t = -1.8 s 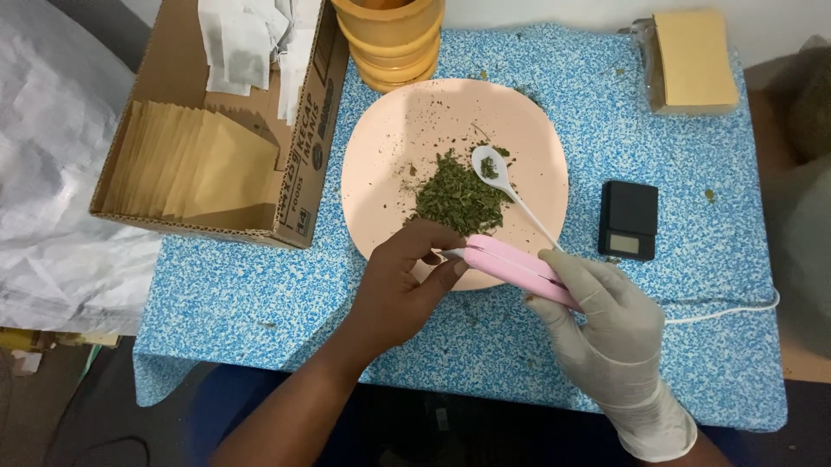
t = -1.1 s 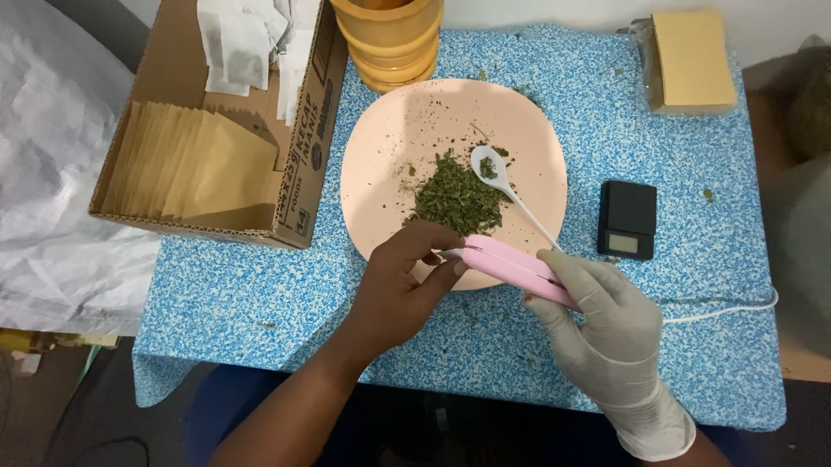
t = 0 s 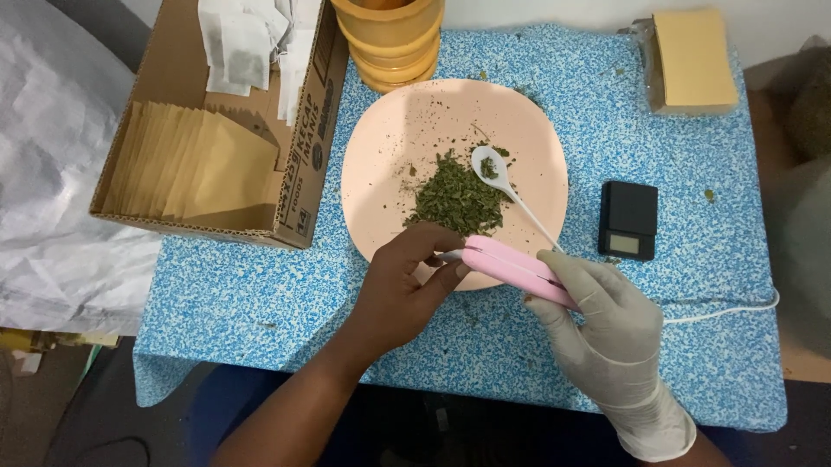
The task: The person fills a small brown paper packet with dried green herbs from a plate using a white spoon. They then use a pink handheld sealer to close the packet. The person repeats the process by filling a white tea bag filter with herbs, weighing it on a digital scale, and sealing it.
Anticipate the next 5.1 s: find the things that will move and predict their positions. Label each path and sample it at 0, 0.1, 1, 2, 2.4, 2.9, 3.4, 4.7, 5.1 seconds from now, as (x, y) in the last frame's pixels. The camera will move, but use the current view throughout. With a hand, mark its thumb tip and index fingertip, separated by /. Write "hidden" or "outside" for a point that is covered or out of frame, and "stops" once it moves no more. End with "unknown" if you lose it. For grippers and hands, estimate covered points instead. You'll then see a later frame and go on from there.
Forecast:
pink handheld sealer: (521, 270) (521, 270) (520, 272) (518, 273) (549, 259) (723, 186) (719, 192) (715, 207) (715, 207)
white filled tea bag: (449, 256) (450, 255) (448, 259) (447, 263) (472, 262) (471, 256) (468, 248) (450, 273) (451, 277)
left hand: (464, 264)/(468, 245) (465, 264)/(469, 246) (469, 265)/(475, 248) (469, 268)/(472, 253) (461, 262)/(461, 264) (458, 258)/(463, 254) (456, 254)/(458, 256) (441, 253)/(438, 229) (424, 245)/(423, 229)
right hand: (533, 292)/(547, 258) (533, 292)/(546, 259) (531, 294)/(544, 259) (528, 296)/(543, 260) (550, 283)/(572, 235) (719, 212)/(740, 204) (716, 211)/(727, 183) (741, 75)/(751, 78) (715, 77)/(733, 83)

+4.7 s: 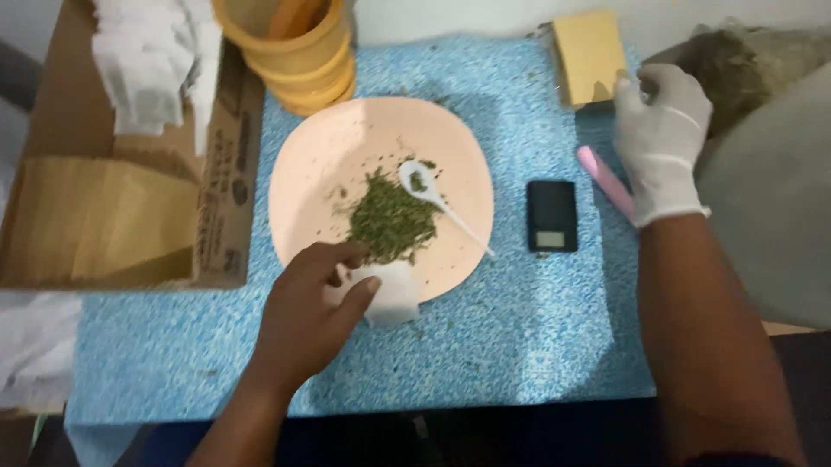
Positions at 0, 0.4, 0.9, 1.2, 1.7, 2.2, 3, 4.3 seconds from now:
small brown paper packet: (590, 57) (590, 57) (635, 19) (422, 160) (308, 229) (313, 252) (290, 249) (301, 248)
left hand: (371, 277)/(369, 252) (356, 271)/(354, 254) (338, 260)/(343, 249) (318, 260)/(298, 219) (262, 236)/(233, 197) (295, 266)/(265, 219) (296, 271)/(267, 222) (285, 261)/(289, 244)
right hand: (628, 74)/(638, 75) (612, 74)/(629, 78) (675, 37)/(674, 36) (487, 137)/(477, 128) (369, 230)/(371, 162) (346, 255)/(332, 199) (332, 247)/(292, 232) (333, 244)/(316, 255)

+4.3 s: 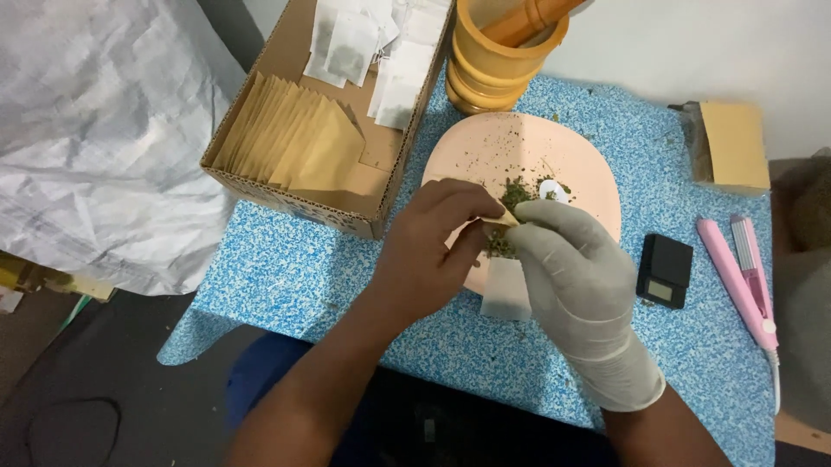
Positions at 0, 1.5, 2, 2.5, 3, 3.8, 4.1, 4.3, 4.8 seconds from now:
small brown paper packet: (500, 219) (510, 241) (516, 252) (522, 244) (508, 295) (494, 286) (491, 288) (496, 295) (499, 291)
left hand: (484, 225)/(499, 212) (495, 236)/(512, 222) (501, 241)/(511, 224) (492, 231)/(503, 212) (504, 329)/(542, 250) (521, 327)/(552, 223) (502, 316)/(547, 231) (500, 323)/(553, 248) (486, 308)/(532, 248)
right hand: (524, 225)/(516, 229) (517, 254)/(531, 245) (526, 259)/(523, 249) (520, 273)/(530, 236) (510, 256)/(538, 290) (516, 283)/(518, 286) (501, 303)/(511, 300) (495, 312)/(502, 308) (513, 312)/(546, 325)

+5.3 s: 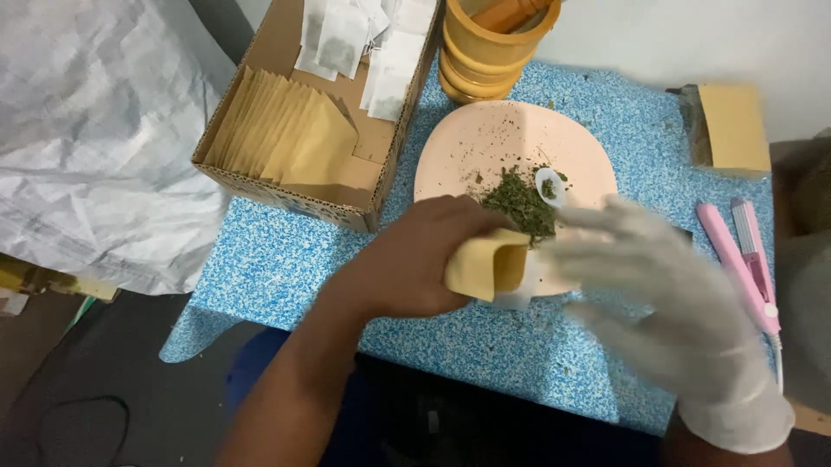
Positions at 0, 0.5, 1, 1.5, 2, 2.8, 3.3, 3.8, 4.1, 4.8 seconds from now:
white filled tea bag: (518, 285) (518, 285) (599, 246) (592, 237) (585, 229) (578, 228) (561, 230) (553, 235) (551, 237) (553, 258)
small brown paper packet: (486, 265) (478, 251) (490, 235) (499, 232) (501, 233) (502, 231) (501, 230) (505, 234) (509, 236) (513, 254)
left hand: (483, 299)/(515, 235) (471, 286)/(503, 215) (479, 258)/(499, 190) (492, 232)/(498, 183) (490, 236)/(499, 181) (485, 244)/(497, 178) (483, 243)/(497, 178) (484, 249)/(500, 182) (489, 248)/(504, 183) (501, 285)/(523, 203)
right hand: (562, 306)/(552, 263) (513, 263)/(503, 238) (623, 243)/(628, 230) (612, 231)/(613, 220) (602, 223)/(600, 208) (591, 228)/(594, 215) (558, 241)/(571, 221) (533, 245)/(542, 234) (548, 246)/(558, 232) (550, 263)/(555, 255)

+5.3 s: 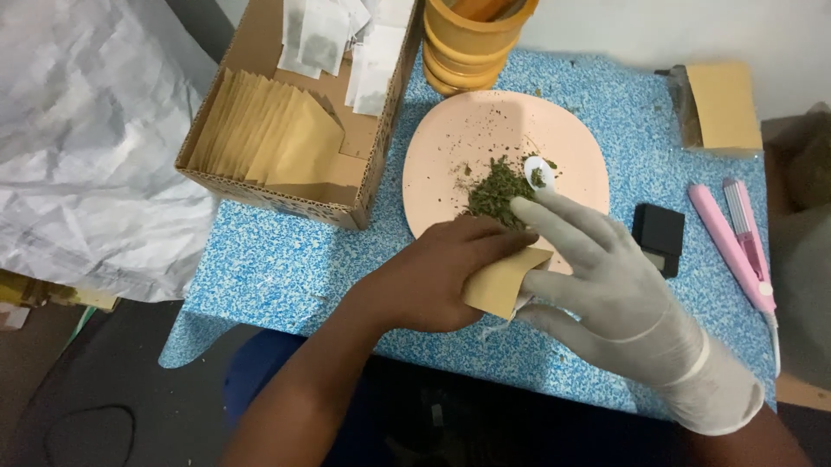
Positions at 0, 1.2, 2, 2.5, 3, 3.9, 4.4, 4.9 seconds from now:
small brown paper packet: (500, 280) (514, 266) (498, 276) (487, 295) (487, 267) (493, 285) (492, 284) (492, 277)
left hand: (491, 309)/(533, 235) (456, 262)/(507, 219) (479, 297)/(519, 228) (485, 312)/(536, 265) (470, 288)/(522, 224) (483, 311)/(533, 243) (477, 305)/(532, 238) (473, 300)/(530, 233)
right hand: (519, 307)/(530, 289) (550, 282)/(526, 231) (548, 269)/(545, 283) (537, 271)/(533, 307) (522, 330)/(539, 278) (530, 282)/(503, 217) (521, 286)/(492, 226) (530, 313)/(527, 293)

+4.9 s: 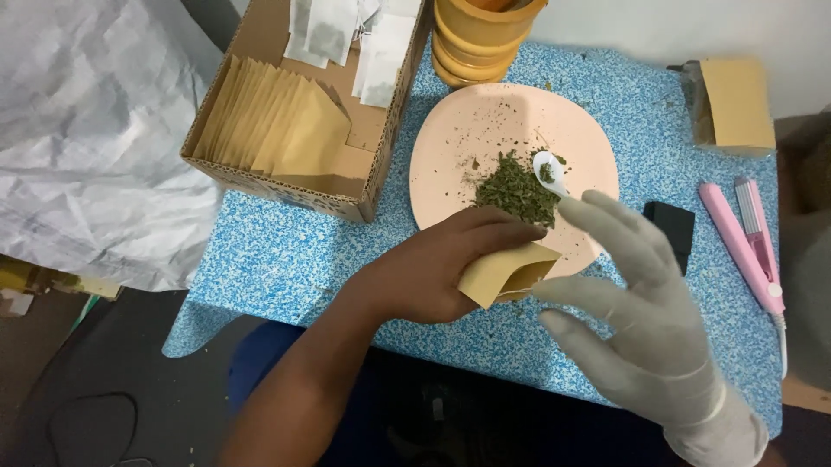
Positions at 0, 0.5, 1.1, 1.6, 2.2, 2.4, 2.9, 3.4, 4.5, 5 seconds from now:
pink handheld sealer: (745, 245) (745, 245) (745, 245) (745, 245) (745, 245) (745, 245) (745, 245) (745, 245) (601, 280) (589, 285)
small brown paper packet: (501, 272) (498, 272) (495, 273) (499, 270) (519, 281) (518, 286) (519, 267) (508, 259) (545, 289) (546, 296)
left hand: (481, 296)/(541, 229) (503, 300)/(542, 236) (505, 300)/(540, 239) (483, 287)/(539, 229) (512, 332)/(546, 218) (507, 291)/(523, 244) (521, 250)/(524, 235) (504, 233)/(492, 244) (538, 256)/(543, 253) (541, 270)/(548, 256)
right hand: (541, 310)/(539, 290) (512, 301)/(515, 285) (503, 304)/(511, 285) (539, 294)/(546, 271) (554, 255)/(540, 271) (566, 257)/(538, 268) (549, 257)/(577, 209) (683, 222)/(685, 199) (596, 315)/(619, 247) (589, 311)/(599, 263)

